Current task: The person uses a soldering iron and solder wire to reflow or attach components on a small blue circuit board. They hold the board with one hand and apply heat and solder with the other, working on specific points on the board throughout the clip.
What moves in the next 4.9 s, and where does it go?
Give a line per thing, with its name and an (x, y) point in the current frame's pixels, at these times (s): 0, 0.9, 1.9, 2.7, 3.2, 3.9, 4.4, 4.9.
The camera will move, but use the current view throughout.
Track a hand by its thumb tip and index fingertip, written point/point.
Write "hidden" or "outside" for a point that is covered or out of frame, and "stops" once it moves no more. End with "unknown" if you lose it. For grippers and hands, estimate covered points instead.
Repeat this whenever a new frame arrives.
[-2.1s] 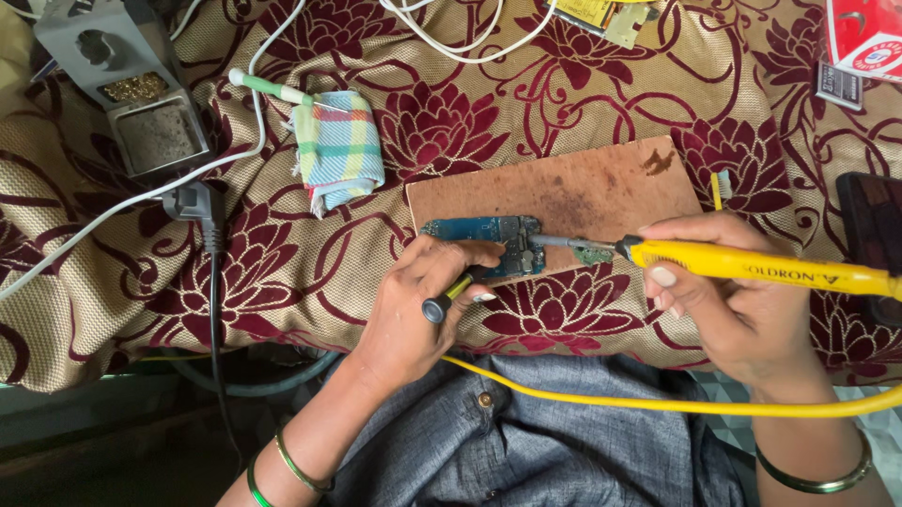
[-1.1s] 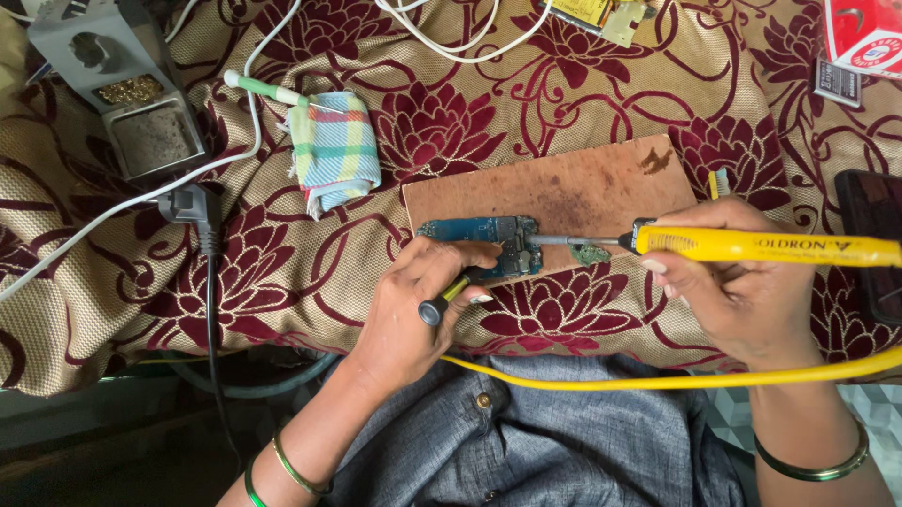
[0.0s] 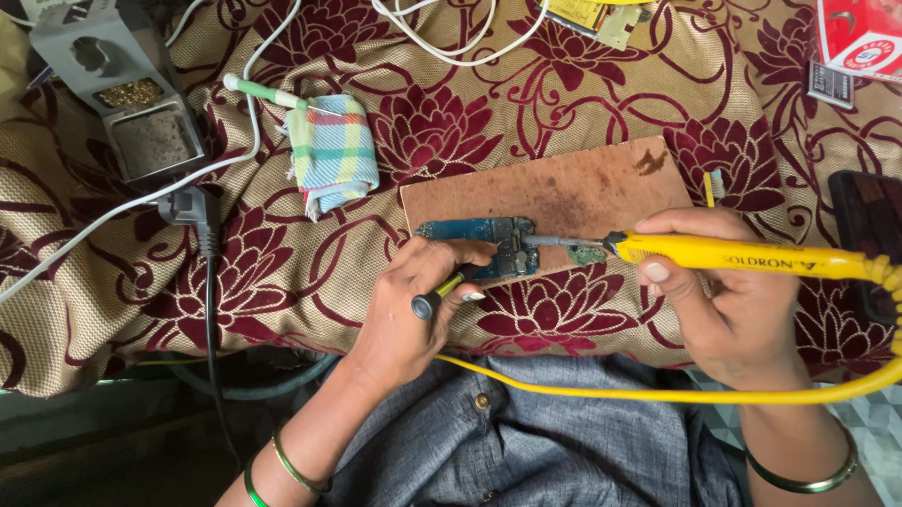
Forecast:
yellow soldering iron: (708, 253) (699, 258) (705, 247) (714, 216) (718, 217) (723, 212) (723, 226) (713, 240)
right hand: (645, 257)/(652, 227) (639, 258)/(643, 227) (655, 243)/(654, 214) (655, 223)/(684, 207) (682, 208)/(691, 194) (690, 206)/(693, 191) (679, 236)/(689, 213) (661, 240)/(681, 217)

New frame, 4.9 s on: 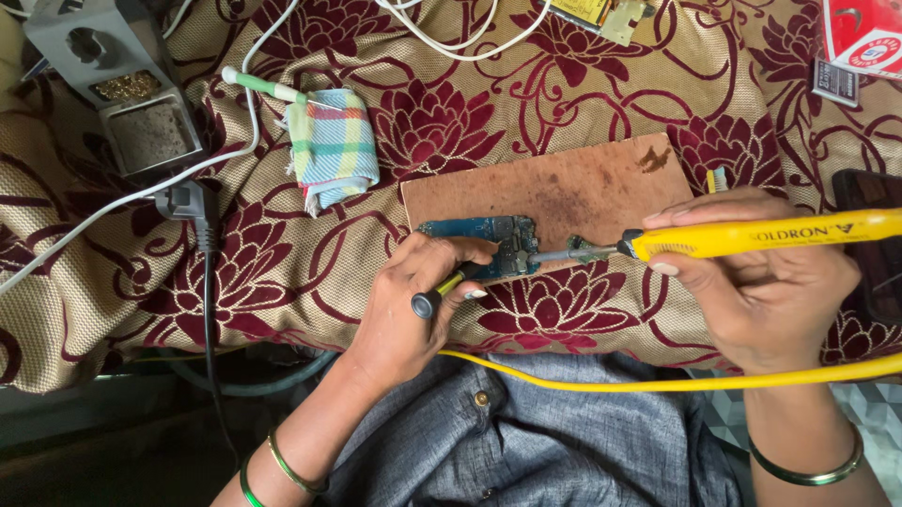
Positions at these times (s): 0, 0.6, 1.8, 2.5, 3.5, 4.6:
yellow soldering iron: (719, 239) (721, 235) (715, 272) (718, 261) (720, 249) (720, 247)
right hand: (666, 239)/(686, 215) (675, 235)/(692, 211) (657, 268)/(667, 248) (658, 261)/(669, 252) (667, 247)/(681, 224) (669, 242)/(680, 223)

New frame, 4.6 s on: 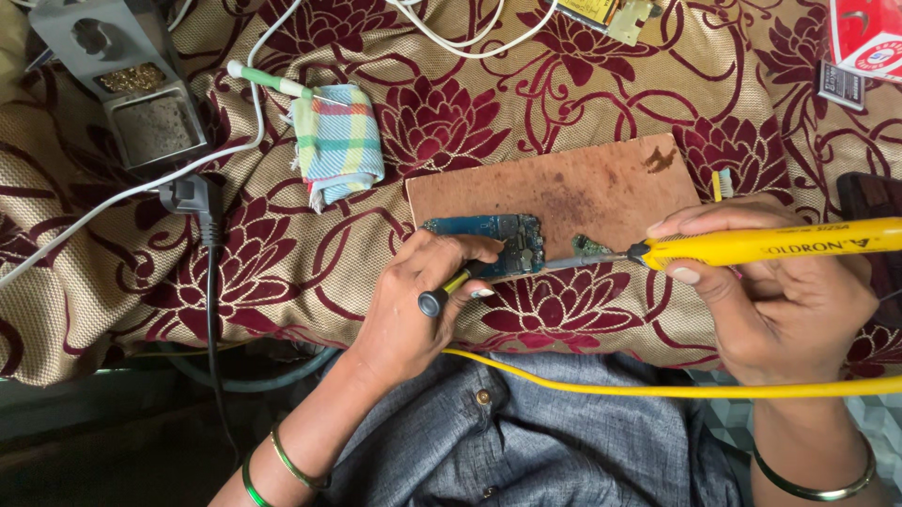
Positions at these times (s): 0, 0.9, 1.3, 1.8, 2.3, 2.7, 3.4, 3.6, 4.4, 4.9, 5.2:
yellow soldering iron: (730, 248) (733, 245) (723, 248) (719, 257) (710, 262) (711, 262) (707, 259) (709, 263) (734, 273) (709, 266) (707, 263)
right hand: (677, 242)/(690, 223) (677, 245)/(685, 223) (667, 247)/(675, 226) (663, 257)/(673, 233) (649, 263)/(660, 237) (651, 262)/(662, 236) (654, 260)/(664, 238) (653, 259)/(662, 237) (664, 260)/(687, 244) (643, 263)/(665, 242) (648, 263)/(664, 243)

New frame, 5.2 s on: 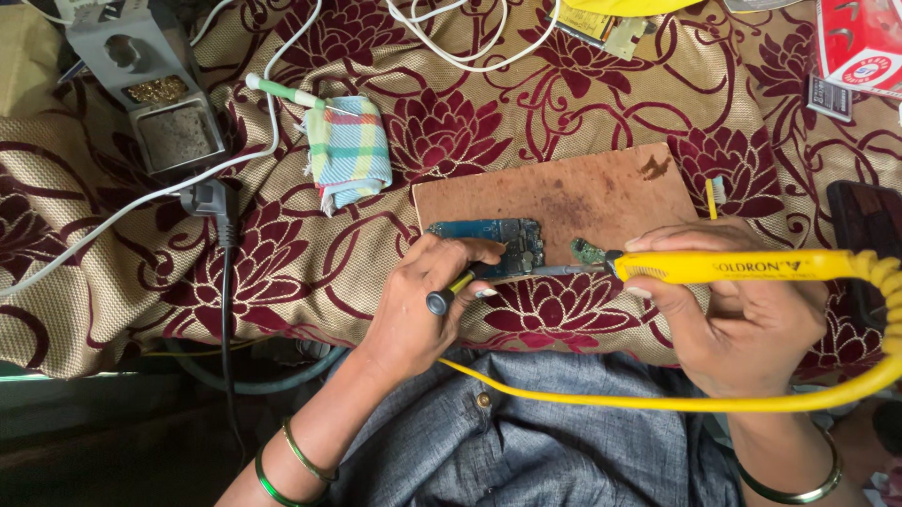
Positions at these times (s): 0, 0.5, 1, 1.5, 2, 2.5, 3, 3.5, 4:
yellow soldering iron: (702, 266) (704, 265) (696, 286) (704, 298) (708, 268) (842, 175) (827, 160) stops
right hand: (646, 266)/(662, 247) (647, 263)/(663, 243) (631, 284)/(655, 264) (645, 298)/(653, 278) (659, 269)/(677, 250) (826, 180)/(834, 178) (794, 156)/(817, 153) (799, 160)/(813, 163) (801, 155)/(808, 161)

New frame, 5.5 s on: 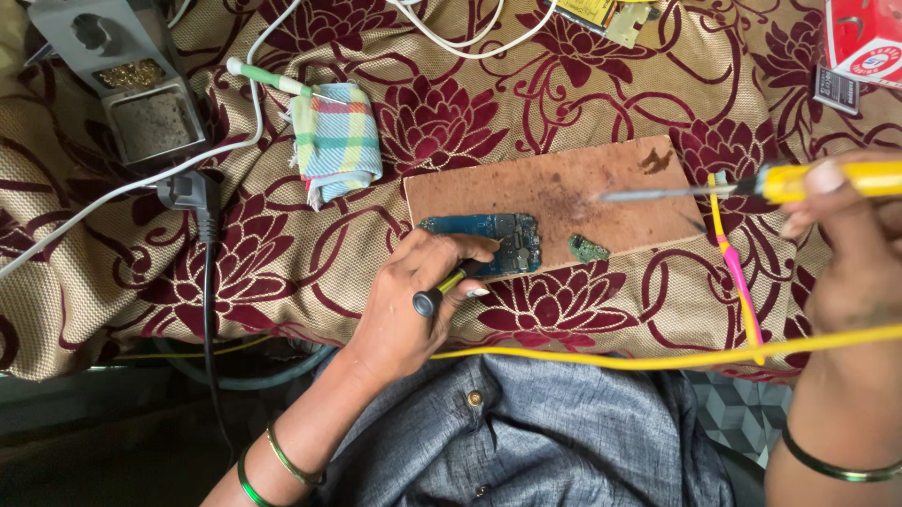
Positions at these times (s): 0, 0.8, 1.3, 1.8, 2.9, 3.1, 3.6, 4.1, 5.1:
yellow soldering iron: (817, 182) (723, 233) (725, 219) (720, 223) (718, 234) (714, 234) (700, 255) (708, 266) (709, 246)
right hand: (831, 181)/(815, 192) (674, 231)/(690, 217) (676, 224)/(687, 210) (664, 229)/(684, 212) (667, 235)/(687, 218) (662, 236)/(678, 218) (636, 252)/(659, 225) (651, 254)/(653, 235) (653, 248)/(666, 221)

